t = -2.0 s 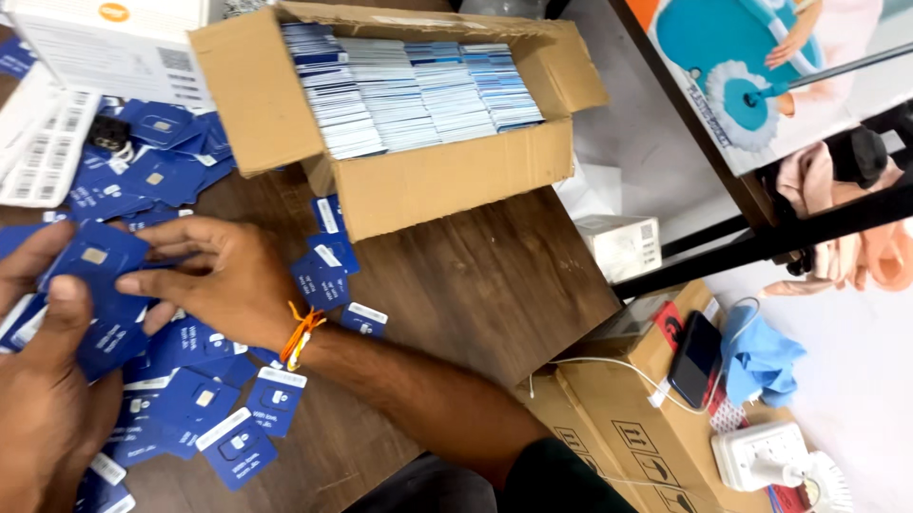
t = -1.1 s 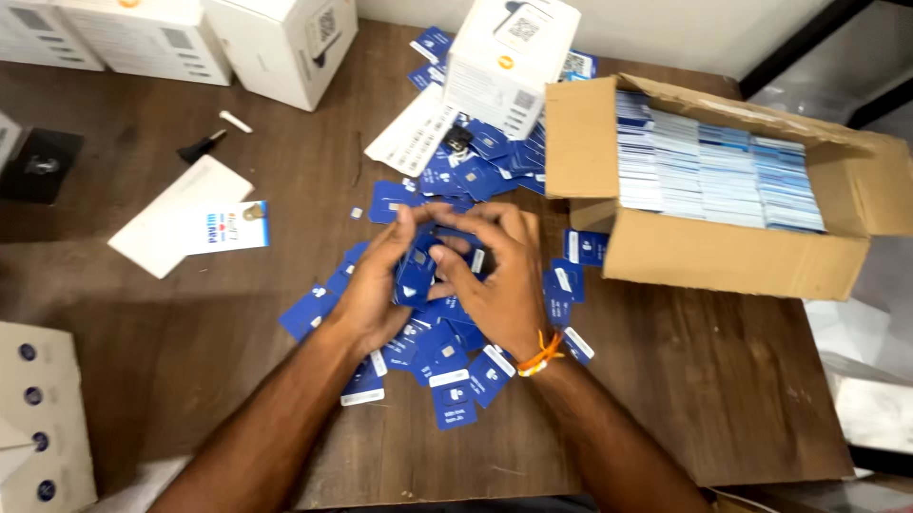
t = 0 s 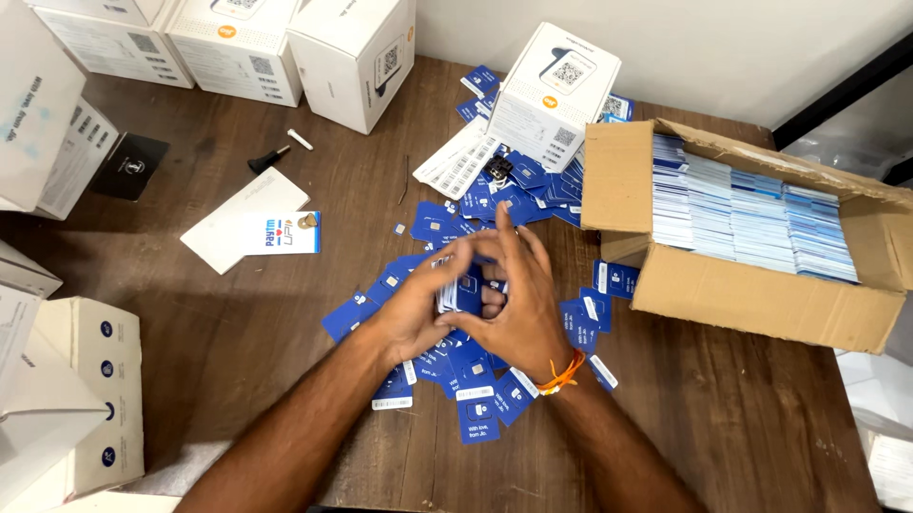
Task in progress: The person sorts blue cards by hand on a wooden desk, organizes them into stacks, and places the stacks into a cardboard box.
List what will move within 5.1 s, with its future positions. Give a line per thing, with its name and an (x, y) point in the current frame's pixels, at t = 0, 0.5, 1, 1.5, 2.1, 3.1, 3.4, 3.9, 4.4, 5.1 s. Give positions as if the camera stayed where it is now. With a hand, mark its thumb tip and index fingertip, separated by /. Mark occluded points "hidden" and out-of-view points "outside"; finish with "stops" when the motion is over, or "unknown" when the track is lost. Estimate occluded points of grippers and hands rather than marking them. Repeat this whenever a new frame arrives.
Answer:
stack of blue cards: (461, 289) (457, 280) (401, 233) (426, 270) (447, 260) (456, 255) (439, 275) (441, 299) (433, 298) (436, 324)
left hand: (460, 239)/(499, 245) (462, 239)/(495, 236) (448, 247)/(428, 195) (464, 286)/(425, 227) (471, 280)/(437, 230) (478, 264)/(460, 220) (453, 278)/(440, 233) (442, 258)/(445, 241) (418, 261)/(442, 239) (431, 266)/(453, 263)
right hand: (439, 327)/(502, 204) (443, 319)/(501, 200) (470, 294)/(518, 210) (488, 275)/(505, 216) (496, 261)/(497, 234) (493, 261)/(484, 229) (467, 304)/(490, 257) (446, 323)/(459, 275) (447, 343)/(444, 301) (442, 395)/(438, 252)

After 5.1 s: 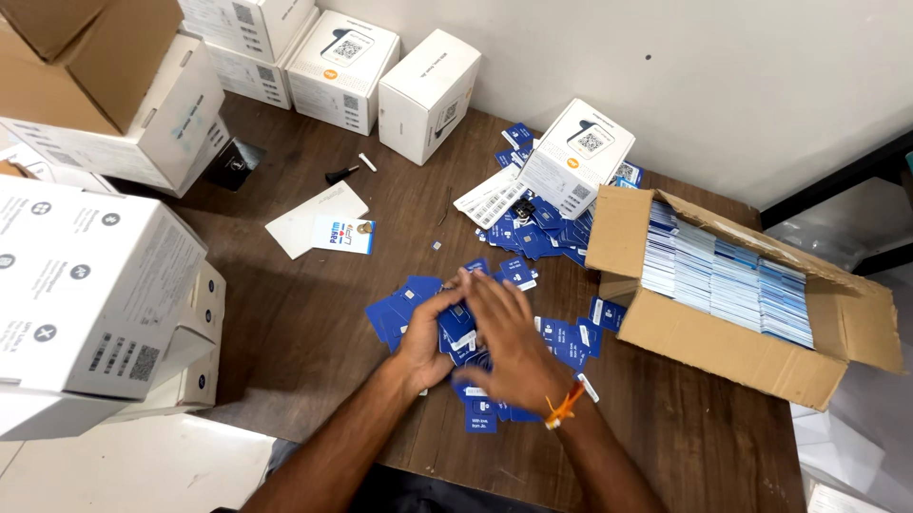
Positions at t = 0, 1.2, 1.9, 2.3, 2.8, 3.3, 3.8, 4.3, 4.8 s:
stack of blue cards: (459, 331) (462, 330) (452, 343) (439, 337) (449, 347) (466, 296) (470, 275) (482, 284) (442, 341)
left hand: (461, 285)/(478, 286) (467, 302)/(492, 287) (450, 314)/(473, 288) (451, 315)/(458, 286) (430, 309)/(464, 311) (496, 313)/(486, 270) (486, 292)/(483, 270) (510, 293)/(512, 282) (453, 368)/(461, 321)
right hand: (456, 386)/(471, 275) (448, 370)/(507, 258) (447, 370)/(467, 336) (449, 363)/(457, 356) (459, 371)/(463, 360) (534, 299)/(531, 259) (525, 293)/(514, 239) (511, 306)/(522, 249) (498, 368)/(499, 349)

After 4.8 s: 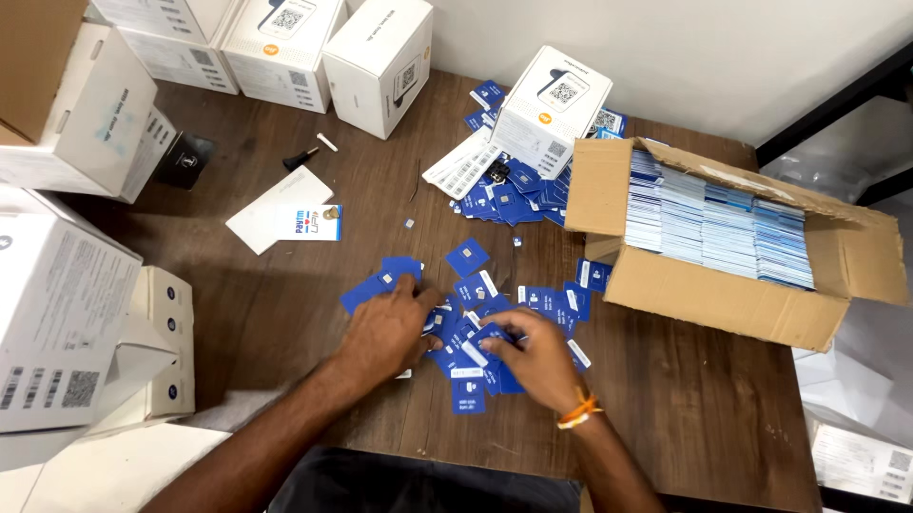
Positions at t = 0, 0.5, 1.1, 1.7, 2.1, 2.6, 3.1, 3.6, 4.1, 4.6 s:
stack of blue cards: (422, 322) (403, 302) (419, 321) (413, 359) (421, 372) (423, 375) (411, 369) (402, 365) (409, 376) (411, 377)
left hand: (436, 349)/(440, 299) (427, 323)/(429, 290) (436, 355)/(449, 304) (408, 313)/(440, 315) (406, 317)/(453, 331) (401, 315)/(456, 337) (407, 366)/(435, 315) (416, 401)/(423, 302) (390, 332)/(430, 316) (415, 404)/(438, 320)
right hand: (483, 343)/(483, 323) (482, 332)/(491, 313) (464, 354)/(460, 343) (455, 365)/(449, 337) (422, 369)/(429, 319) (423, 411)/(449, 304) (408, 407)/(431, 336) (423, 405)/(433, 341) (404, 427)/(432, 342) (413, 430)/(435, 321)

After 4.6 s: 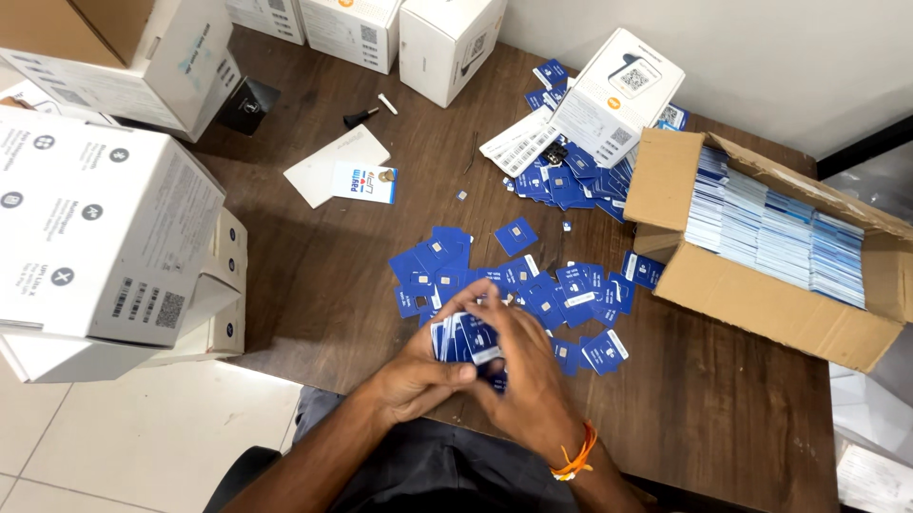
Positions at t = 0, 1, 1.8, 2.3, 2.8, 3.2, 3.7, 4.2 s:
stack of blue cards: (462, 339) (437, 327) (424, 254) (432, 244) (442, 220) (440, 250) (362, 264) (388, 275)
left hand: (470, 364)/(490, 288) (438, 291)/(452, 278) (451, 279)/(442, 222) (452, 275)/(441, 213) (448, 237)/(449, 216) (466, 263)/(473, 222) (394, 274)/(379, 240) (403, 309)/(395, 256)
right hand: (457, 391)/(493, 287) (481, 381)/(490, 378) (440, 309)/(499, 211) (443, 302)/(495, 217) (442, 299)/(495, 217) (457, 280)/(488, 223) (404, 331)/(468, 232) (407, 319)/(456, 239)

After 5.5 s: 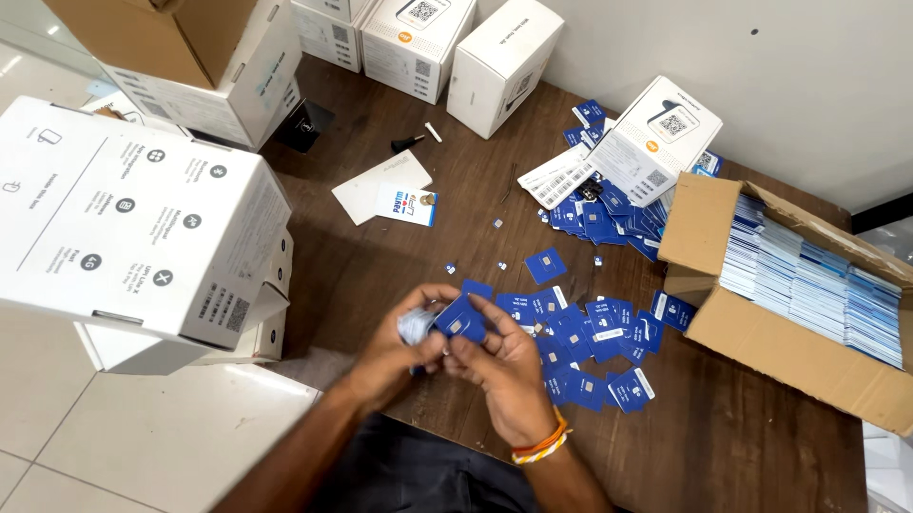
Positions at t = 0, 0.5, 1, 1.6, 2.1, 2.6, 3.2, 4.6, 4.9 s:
stack of blue cards: (421, 326) (440, 344) (430, 361) (405, 326) (424, 330) (420, 316) (433, 348) (425, 309) (450, 298)
left hand: (441, 339)/(455, 298) (442, 328)/(456, 310) (413, 314)/(454, 322) (431, 354)/(415, 301) (428, 355)/(431, 315) (448, 327)/(459, 291) (441, 334)/(448, 302) (441, 330)/(450, 302) (464, 319)/(475, 280)
right hand: (459, 343)/(468, 301) (429, 383)/(498, 293) (416, 429)/(472, 295) (454, 376)/(512, 290) (459, 371)/(501, 289) (478, 349)/(475, 324) (441, 375)/(488, 303) (464, 379)/(522, 284) (471, 374)/(525, 291)

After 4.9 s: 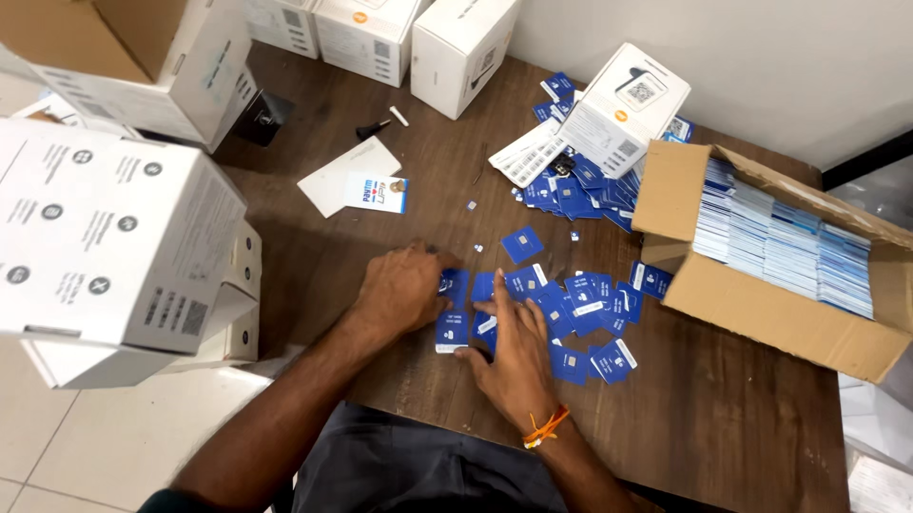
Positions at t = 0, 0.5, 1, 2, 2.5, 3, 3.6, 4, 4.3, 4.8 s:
stack of blue cards: (431, 284) (491, 267) (494, 284) (463, 317) (462, 331) (490, 331) (499, 341) (484, 343) (487, 327) (499, 331)
left hand: (446, 304)/(455, 264) (503, 295)/(501, 271) (490, 302)/(497, 275) (487, 323)/(487, 292) (483, 353)/(481, 310) (499, 356)/(517, 302) (506, 365)/(517, 314) (489, 373)/(505, 316) (485, 361)/(502, 308) (489, 357)/(517, 308)
right hand: (456, 358)/(506, 272) (501, 357)/(562, 273) (503, 343)/(548, 283) (487, 338)/(492, 302) (513, 395)/(565, 303) (509, 388)/(552, 309) (513, 371)/(571, 298) (513, 371)/(559, 301) (508, 378)/(570, 307) (506, 377)/(562, 313)

